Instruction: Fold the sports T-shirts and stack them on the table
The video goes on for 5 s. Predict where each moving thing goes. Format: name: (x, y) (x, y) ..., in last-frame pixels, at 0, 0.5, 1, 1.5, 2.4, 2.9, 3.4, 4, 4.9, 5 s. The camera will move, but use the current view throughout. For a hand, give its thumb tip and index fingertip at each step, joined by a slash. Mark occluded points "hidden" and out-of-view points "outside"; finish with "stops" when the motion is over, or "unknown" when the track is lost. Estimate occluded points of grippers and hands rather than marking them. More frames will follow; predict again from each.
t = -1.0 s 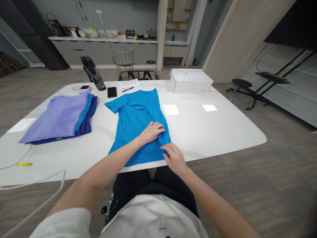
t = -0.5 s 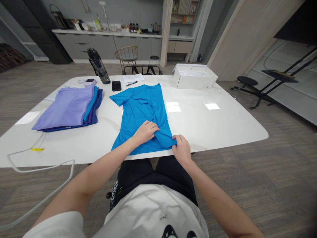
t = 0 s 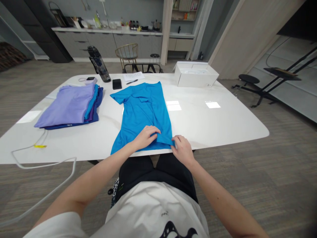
bright blue sports T-shirt: (143, 114) (143, 114) (143, 114) (143, 112) (145, 114) (144, 112) (145, 114) (145, 115) (143, 105) (147, 106)
left hand: (157, 135)/(161, 135) (152, 142)/(154, 144) (159, 145)/(157, 143) (150, 121)/(151, 121) (139, 91)/(137, 93) (135, 82)/(134, 80) (139, 98)/(139, 99) (116, 94)/(112, 94) (136, 67)/(135, 71) (147, 69)/(146, 72)
right hand: (174, 145)/(171, 141) (176, 145)/(171, 143) (168, 143)/(169, 145) (163, 124)/(166, 128) (155, 84)/(155, 83) (156, 82)/(156, 82) (148, 91)/(150, 88) (148, 89)/(149, 88) (137, 79)/(136, 79) (143, 79)/(142, 78)

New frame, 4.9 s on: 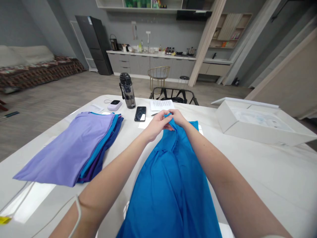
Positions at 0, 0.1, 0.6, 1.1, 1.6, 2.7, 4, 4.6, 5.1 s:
bright blue sports T-shirt: (170, 169) (175, 170) (175, 170) (176, 168) (178, 173) (179, 189) (182, 209) (189, 217) (193, 222)
left hand: (175, 115)/(171, 117) (191, 119)/(187, 119) (171, 125)/(173, 124) (169, 116)/(168, 116) (183, 139)/(184, 134) (182, 149)/(183, 142) outside outside outside
right hand: (167, 116)/(165, 115) (175, 116)/(173, 115) (189, 135)/(193, 135) (199, 127)/(198, 127) (190, 136)/(189, 130) (187, 179)/(188, 164) (157, 221)/(153, 214) outside/(185, 237) outside

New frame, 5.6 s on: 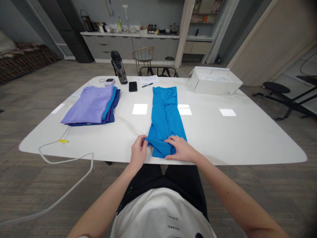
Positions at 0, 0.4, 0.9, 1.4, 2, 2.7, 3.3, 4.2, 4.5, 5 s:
bright blue sports T-shirt: (166, 119) (166, 121) (166, 120) (166, 122) (167, 121) (166, 110) stops
left hand: (147, 139)/(148, 138) (145, 150)/(150, 148) (155, 161)/(155, 153) (146, 149)/(155, 153) (152, 141)/(157, 143) (155, 115)/(157, 114) (155, 116)/(154, 116) (157, 117)/(156, 117) (159, 111)/(158, 112) (162, 106)/(162, 105)
right hand: (165, 159)/(163, 142) (163, 149)/(163, 145) (163, 154)/(163, 148) (180, 150)/(174, 152) (186, 144)/(181, 145) (180, 117)/(182, 111) (180, 119)/(182, 116) (179, 118)/(177, 112) (178, 119)/(178, 117) (181, 113)/(183, 114)

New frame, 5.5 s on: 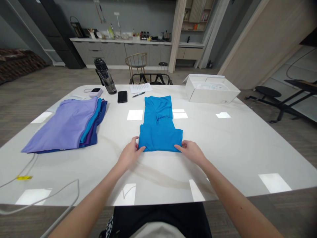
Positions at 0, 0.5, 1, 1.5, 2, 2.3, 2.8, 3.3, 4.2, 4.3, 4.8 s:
bright blue sports T-shirt: (159, 125) (161, 131) (161, 131) (161, 127) (161, 120) (160, 117) (159, 116) stops
left hand: (144, 146)/(141, 138) (142, 156)/(141, 147) (146, 136)/(144, 134) (148, 126)/(144, 122) (149, 104)/(147, 99) (147, 96)/(146, 92) (145, 96)/(145, 91) (158, 114)/(158, 110) (147, 126)/(141, 122) (149, 126)/(145, 126) (143, 126)/(140, 130)
right hand: (176, 145)/(183, 150) (183, 148)/(189, 150) (180, 133)/(184, 134) (178, 125)/(181, 124) (174, 106)/(174, 105) (172, 97)/(172, 96) (170, 96)/(170, 94) (164, 110)/(164, 106) (173, 124)/(173, 124) (172, 125)/(172, 126) (178, 123)/(180, 128)

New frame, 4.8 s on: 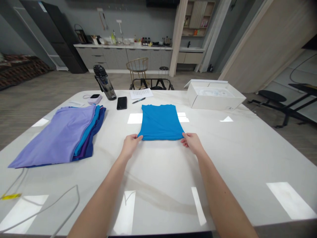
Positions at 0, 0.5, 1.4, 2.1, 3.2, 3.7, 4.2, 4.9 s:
bright blue sports T-shirt: (160, 123) (161, 125) (161, 139) (160, 134) (161, 139) (165, 147) (165, 146) (217, 136)
left hand: (143, 136)/(139, 140) (146, 141)/(140, 146) (143, 149)/(136, 154) (143, 110)/(142, 108) (158, 135)/(157, 127) (162, 160)/(162, 146) (161, 152)/(159, 141) (220, 147)/(213, 137)
right hand: (181, 133)/(182, 139) (177, 137)/(179, 141) (181, 140)/(185, 147) (177, 112)/(177, 113) (167, 129)/(169, 122) (169, 155)/(168, 144) (171, 147)/(175, 145) (231, 142)/(231, 141)

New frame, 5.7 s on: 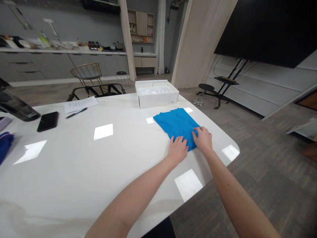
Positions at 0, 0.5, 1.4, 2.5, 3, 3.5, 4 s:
lavender sports T-shirt: outside outside outside (77, 165) (111, 167) (109, 174) (116, 170)
left hand: (189, 146)/(187, 141) (120, 149)/(124, 147) outside (104, 177)/(108, 181) (114, 137)/(111, 130) (113, 131)/(111, 126) (113, 137)/(114, 136)
right hand: (194, 132)/(194, 130) (132, 149)/(133, 150) outside (107, 153)/(108, 150) (115, 179)/(117, 175) (107, 185)/(117, 186) (123, 133)/(124, 134)

